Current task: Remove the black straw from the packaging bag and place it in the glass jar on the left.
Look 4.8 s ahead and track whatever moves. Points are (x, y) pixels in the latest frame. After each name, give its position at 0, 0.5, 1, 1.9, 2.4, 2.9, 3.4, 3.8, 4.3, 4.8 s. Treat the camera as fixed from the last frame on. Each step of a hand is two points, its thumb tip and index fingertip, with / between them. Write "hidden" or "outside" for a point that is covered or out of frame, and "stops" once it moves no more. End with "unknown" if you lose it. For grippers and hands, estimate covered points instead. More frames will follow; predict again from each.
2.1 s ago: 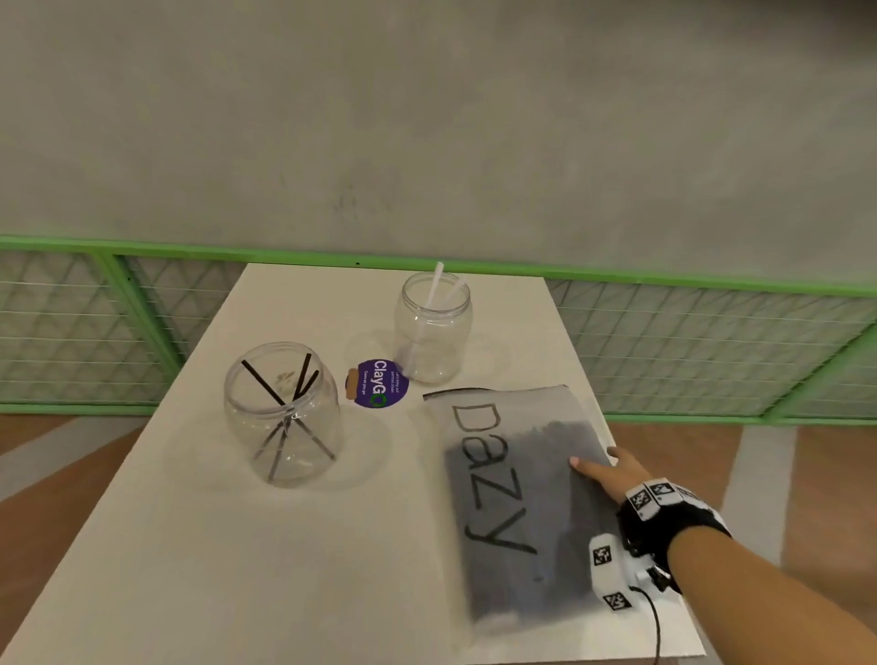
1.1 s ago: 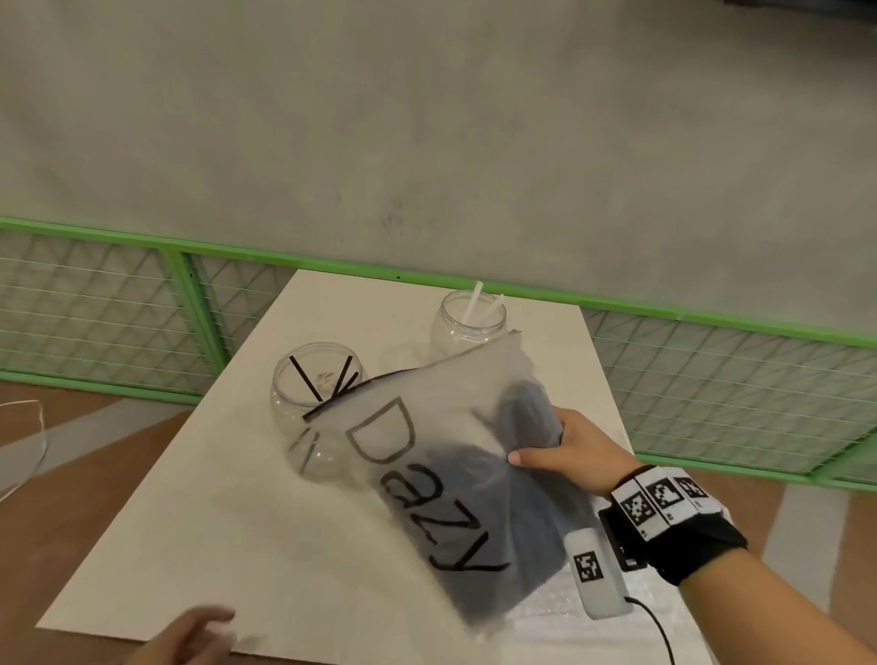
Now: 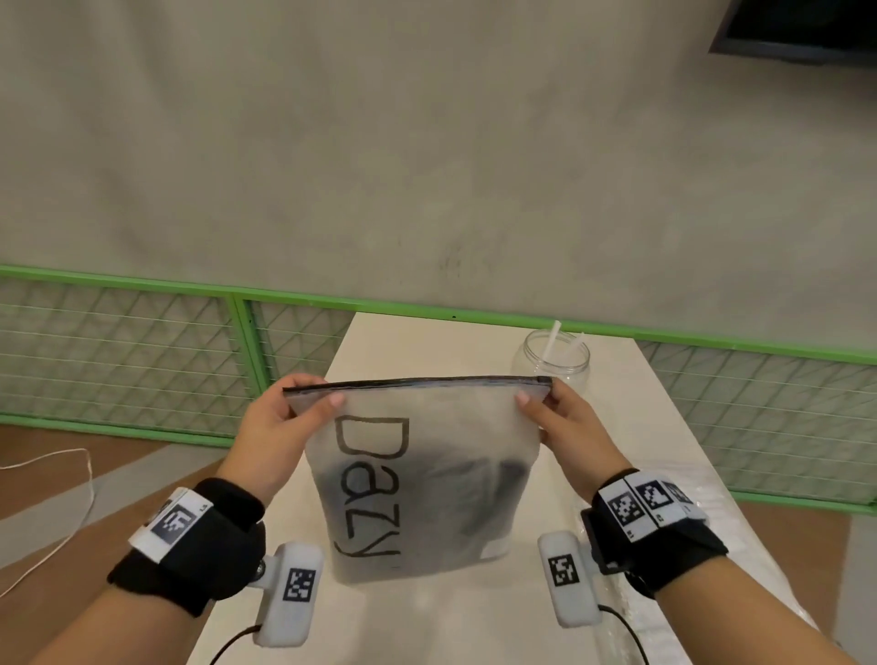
frosted Dazy zip bag of black straws: (422, 476) (430, 473) (436, 476) (430, 473) (431, 476) (427, 496) (425, 507) (424, 510) (423, 513) (408, 519)
left hand: (341, 398)/(333, 388) (410, 353)/(409, 329) (530, 365)/(525, 365) (309, 383)/(314, 376) (362, 410)/(367, 417) (375, 501)/(377, 455) (375, 545)/(375, 503) (385, 505)/(411, 495) (385, 560)/(385, 547) (379, 527)/(317, 507)
right hand: (513, 396)/(512, 386) (546, 370)/(543, 365) (552, 369)/(550, 375) (571, 374)/(568, 380) (485, 428)/(481, 377) (504, 455)/(480, 467) (480, 527)/(464, 523) (443, 583)/(452, 571) (426, 592)/(439, 567) (443, 567)/(444, 522)

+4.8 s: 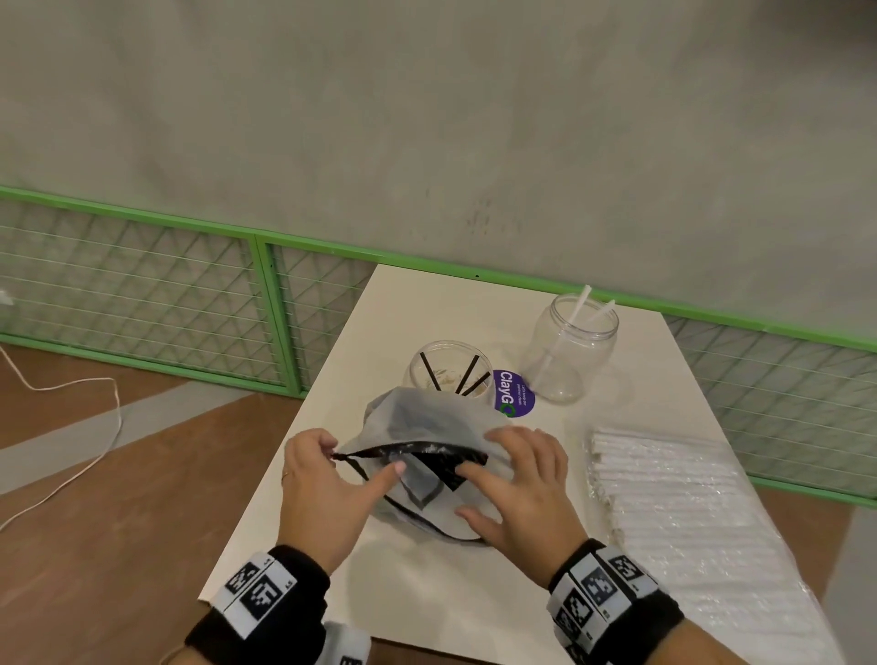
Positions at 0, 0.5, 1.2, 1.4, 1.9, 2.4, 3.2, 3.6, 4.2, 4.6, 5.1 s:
left hand: (399, 468)/(340, 444) (430, 497)/(431, 469) (424, 507)/(429, 452) (398, 505)/(414, 464) (383, 463)/(345, 404) (421, 479)/(416, 393) (398, 483)/(414, 442) (397, 477)/(423, 408) (393, 409)/(389, 434) (390, 420)/(378, 433) (368, 435)/(375, 450)
right hand: (459, 511)/(462, 470) (427, 520)/(437, 439) (439, 508)/(438, 436) (455, 498)/(443, 448) (470, 477)/(460, 453) (465, 490)/(477, 438) (437, 508)/(454, 403) (434, 511)/(456, 393) (442, 499)/(449, 426) (448, 496)/(459, 426) (441, 505)/(449, 422)

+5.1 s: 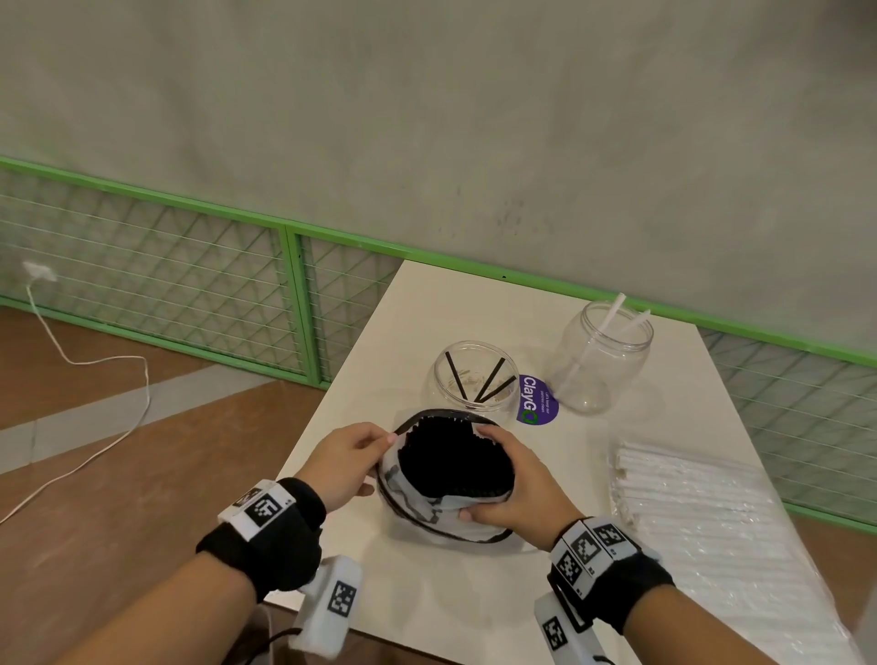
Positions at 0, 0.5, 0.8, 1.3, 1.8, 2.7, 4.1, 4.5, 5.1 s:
frosted Dazy zip bag of black straws: (448, 480) (440, 488) (439, 487) (435, 478) (439, 481) (424, 480) (428, 478) (420, 483) (430, 485)
bunch of black straws: hidden hidden hidden hidden hidden (488, 459) (464, 450) (464, 459) (517, 411)
left hand: (390, 436)/(396, 452) (382, 448)/(393, 448) (396, 449)/(412, 444) (380, 442)/(393, 437) (407, 473)/(406, 440) (391, 506)/(361, 455) (441, 459)/(443, 426) (435, 474)/(432, 420) (437, 467)/(428, 424)
right hand: (460, 513)/(473, 428) (458, 519)/(467, 438) (459, 498)/(469, 438) (457, 495)/(468, 435) (448, 506)/(458, 445) (457, 480)/(463, 459) (432, 483)/(472, 403) (436, 483)/(447, 457) (496, 388)/(493, 390)

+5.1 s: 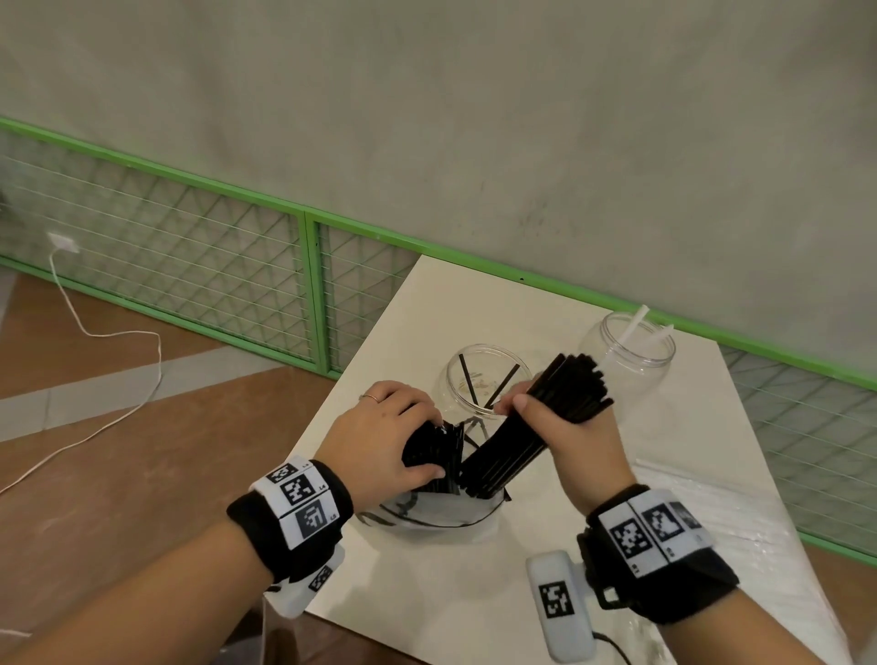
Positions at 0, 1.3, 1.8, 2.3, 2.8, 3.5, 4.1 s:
bunch of black straws: (534, 425) (494, 383) (494, 382) (494, 382) (494, 382) (494, 382) hidden
bunch of black straws: hidden hidden hidden (477, 463) (502, 450) (612, 347) (483, 376)
left hand: (445, 473)/(438, 427) (451, 470)/(448, 426) (445, 465)/(443, 425) (463, 472)/(456, 409) (442, 481)/(443, 409) stops
right hand: (513, 398)/(510, 401) (503, 346)/(534, 331) (464, 517)/(490, 420) (437, 475)/(453, 451) (465, 452)/(478, 451) (603, 300)/(617, 297) (466, 344)/(491, 316)

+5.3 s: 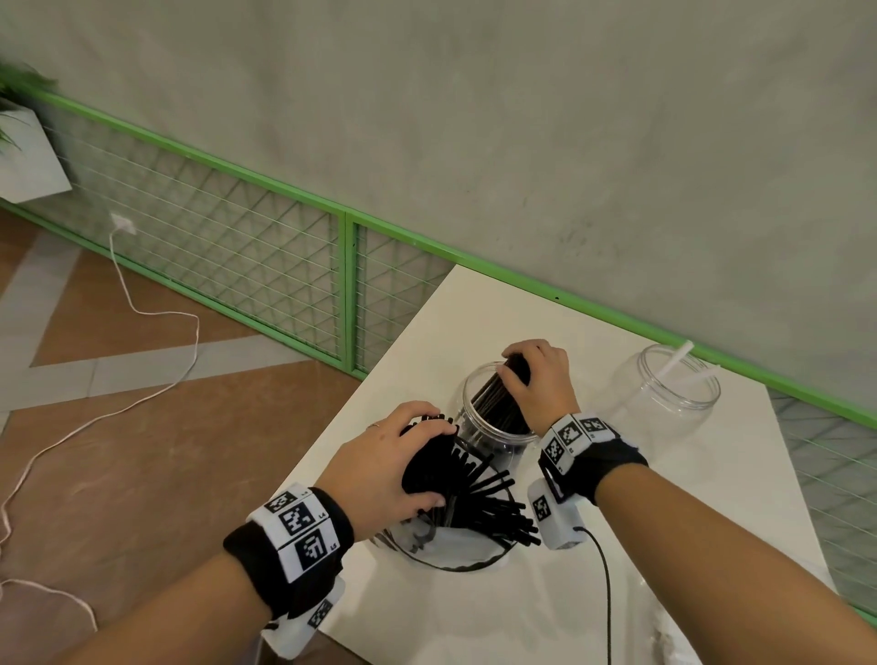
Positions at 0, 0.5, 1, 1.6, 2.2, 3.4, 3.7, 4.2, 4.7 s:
frosted Dazy zip bag of black straws: (449, 518) (450, 524) (440, 531) (430, 524) (444, 523) (449, 516) (440, 521) (435, 523) (447, 521)
bunch of black straws: hidden hidden hidden hidden hidden (516, 480) (504, 491) (470, 486) (520, 477)
left hand: (446, 501)/(458, 428) (444, 502)/(458, 431) (446, 500)/(458, 435) (453, 520)/(466, 444) (446, 490)/(452, 450) (442, 483)/(461, 436) (454, 483)/(461, 440) (444, 468)/(476, 454) (467, 496)/(467, 434)
right hand: (501, 365)/(505, 353) (568, 405)/(548, 356) (441, 550)/(494, 450) (439, 487)/(449, 462) (496, 484)/(509, 438) (478, 478)/(487, 470) (467, 493)/(472, 470) (450, 494)/(447, 473) (479, 473)/(484, 464)

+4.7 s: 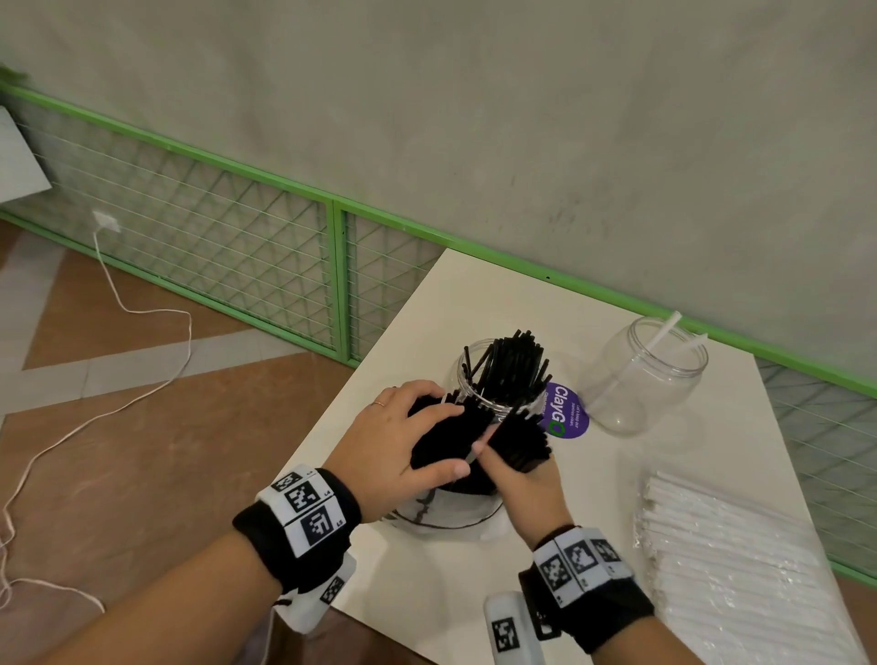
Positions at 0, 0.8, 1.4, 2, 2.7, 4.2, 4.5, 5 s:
bunch of black straws: (515, 446) (591, 342) (540, 338) (506, 364) hidden hidden hidden hidden
left hand: (464, 463)/(462, 407) (438, 467)/(451, 405) (432, 460)/(447, 398) (432, 460)/(446, 400) (433, 460)/(446, 398) (426, 456)/(437, 394) (425, 460)/(438, 397) (428, 448)/(441, 406)
right hand: (475, 444)/(479, 435) (596, 299)/(598, 305) (508, 333)/(516, 329) (514, 323)/(511, 312) (519, 361)/(532, 317) (495, 325)/(499, 300) (557, 444)/(546, 421) (435, 452)/(476, 385)

